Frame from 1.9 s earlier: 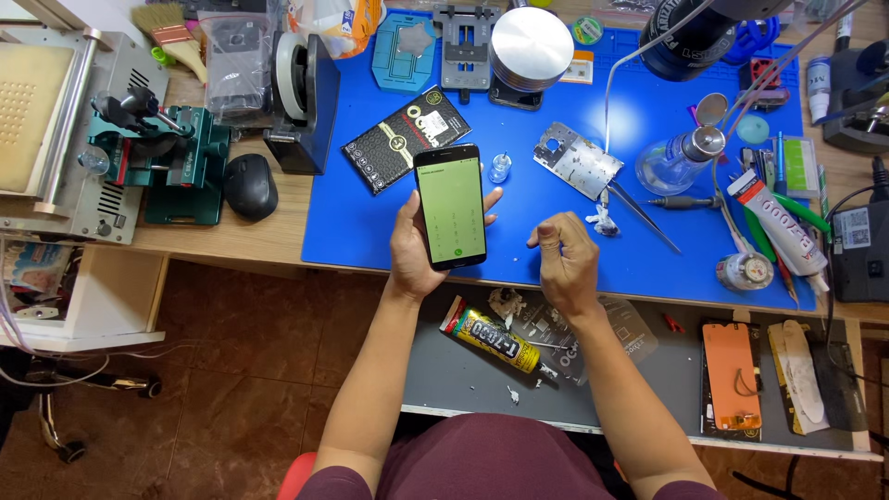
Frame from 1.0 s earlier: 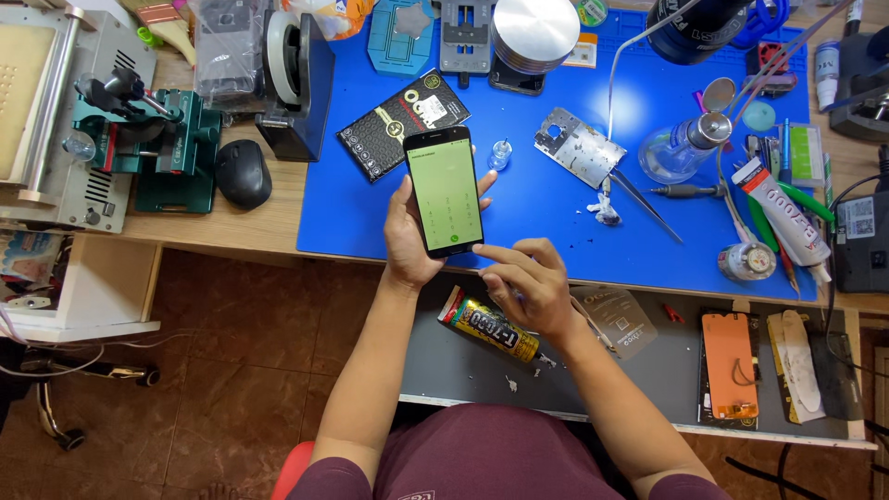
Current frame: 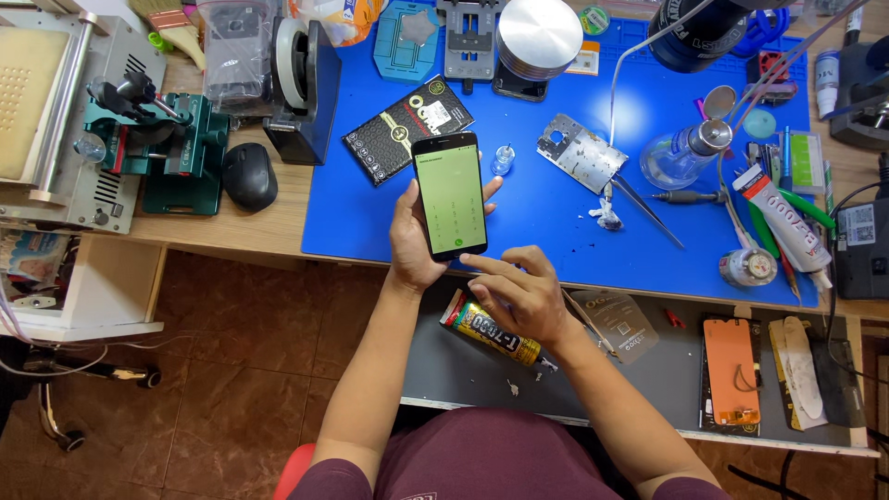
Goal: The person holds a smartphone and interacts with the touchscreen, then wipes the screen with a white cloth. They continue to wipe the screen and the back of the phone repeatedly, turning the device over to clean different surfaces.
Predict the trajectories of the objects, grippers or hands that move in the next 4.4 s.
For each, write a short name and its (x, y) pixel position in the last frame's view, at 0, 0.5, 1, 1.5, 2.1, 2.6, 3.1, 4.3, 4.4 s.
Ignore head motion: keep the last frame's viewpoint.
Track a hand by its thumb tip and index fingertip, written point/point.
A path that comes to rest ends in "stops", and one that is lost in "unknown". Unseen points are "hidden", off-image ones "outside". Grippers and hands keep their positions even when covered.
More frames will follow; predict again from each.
right hand: (477, 292)/(472, 290) (469, 283)/(469, 284) (498, 272)/(490, 268) (526, 223)/(524, 216) (520, 224)/(522, 211) (518, 225)/(521, 210) (519, 225)/(521, 210) (495, 265)/(487, 253) (472, 290)/(461, 282)

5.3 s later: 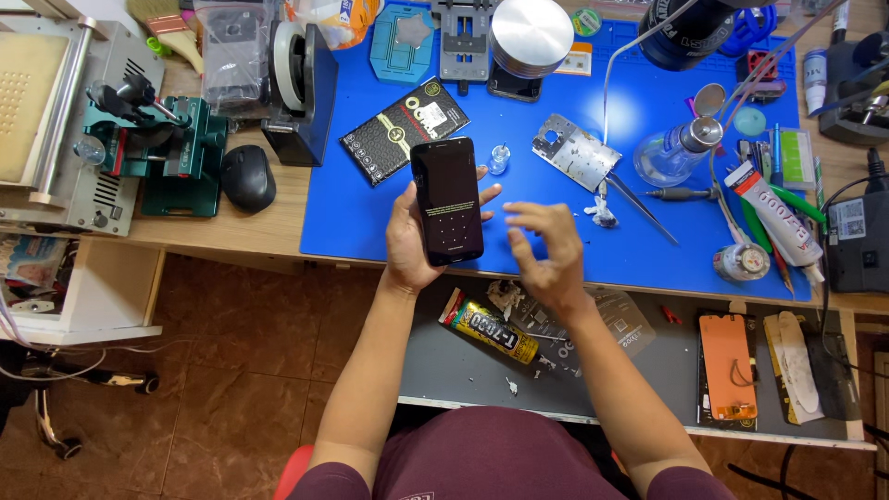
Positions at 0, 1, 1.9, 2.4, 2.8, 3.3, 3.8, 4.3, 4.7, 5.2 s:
right hand: (515, 234)/(505, 229) (468, 282)/(463, 281) (529, 217)/(518, 224) stops

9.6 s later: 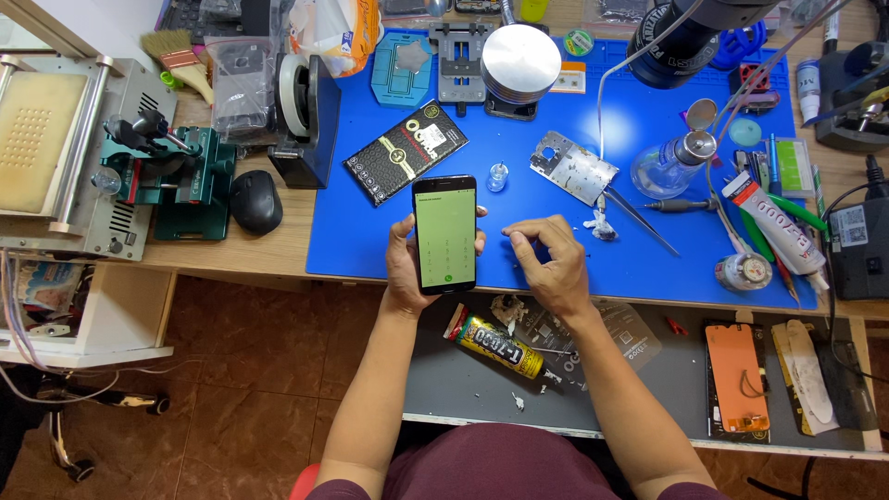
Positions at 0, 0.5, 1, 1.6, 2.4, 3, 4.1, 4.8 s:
black smartphone: (446, 233) (446, 233) (446, 235) (443, 231) (493, 250) (510, 260) (463, 245) (469, 252)
small crumpled white cloth: (599, 225) (599, 225) (599, 225) (599, 225) (599, 225) (599, 225) (604, 230) (514, 241)
left hand: (408, 217)/(470, 204) (405, 216)/(474, 207) (405, 216)/(473, 208) (407, 217)/(460, 196) (491, 265)/(456, 206) (479, 252)/(466, 218) (401, 237)/(447, 233) (422, 249)/(454, 247)
right hand: (515, 238)/(507, 241) (514, 239)/(506, 242) (514, 238)/(506, 240) (514, 238)/(505, 241) (495, 308)/(520, 237) (500, 309)/(556, 237) (598, 237)/(606, 232) (519, 257)/(515, 242)

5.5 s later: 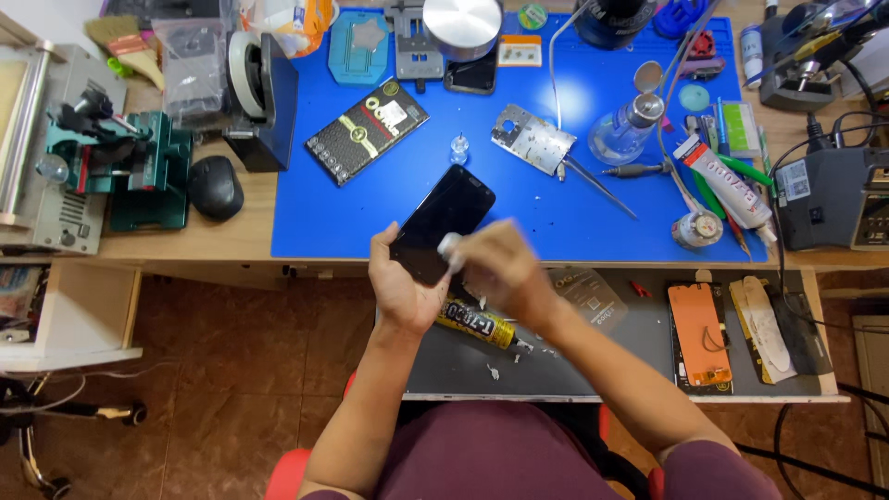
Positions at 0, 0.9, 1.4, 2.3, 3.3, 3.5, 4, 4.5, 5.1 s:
black smartphone: (442, 225) (444, 213) (454, 214) (453, 236) (460, 226) (457, 232) (448, 229) (450, 227) (462, 228)
small crumpled white cloth: (451, 249) (434, 270) (427, 266) (464, 211) (453, 246) (511, 189) (676, 100) (650, 104) (488, 202)
left hand: (399, 230)/(432, 220) (398, 218)/(434, 211) (407, 223)/(441, 265) (415, 238)/(452, 225) (420, 237)/(444, 238) (416, 228)/(447, 225) (399, 230)/(439, 215) (399, 226)/(448, 211) (412, 227)/(461, 220)
right hand: (463, 264)/(447, 252) (449, 281)/(433, 280) (439, 280)/(428, 278) (468, 214)/(460, 206) (454, 255)/(449, 249) (521, 197)/(513, 193) (680, 106)/(680, 90) (657, 110)/(649, 92) (496, 218)/(488, 209)

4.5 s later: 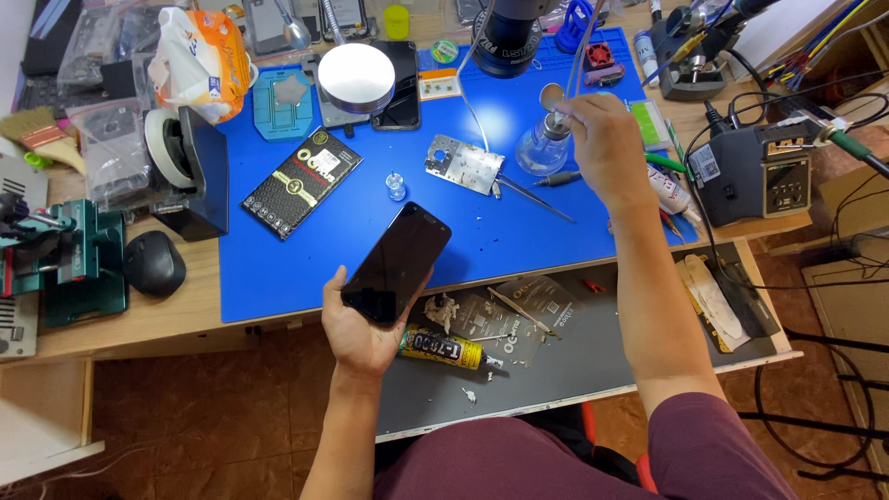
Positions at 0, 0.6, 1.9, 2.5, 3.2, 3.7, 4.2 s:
black smartphone: (396, 264) (410, 262) (415, 258) (408, 269) (409, 273) (397, 265) (396, 263)
small crumpled white cloth: (561, 118) (426, 235) (383, 292) (429, 223) (443, 195) (425, 217) (445, 223)
left hand: (344, 272)/(393, 248) (359, 271)/(407, 255) (370, 287)/(406, 274) (367, 287)/(397, 267) (359, 276)/(392, 261) (350, 263)/(386, 252) (348, 263)/(379, 259)
right hand: (568, 124)/(558, 109) (437, 249)/(426, 242) (394, 304)/(388, 301) (432, 231)/(433, 226) (444, 204)/(445, 198) (426, 225)/(429, 221) (449, 229)/(446, 223)

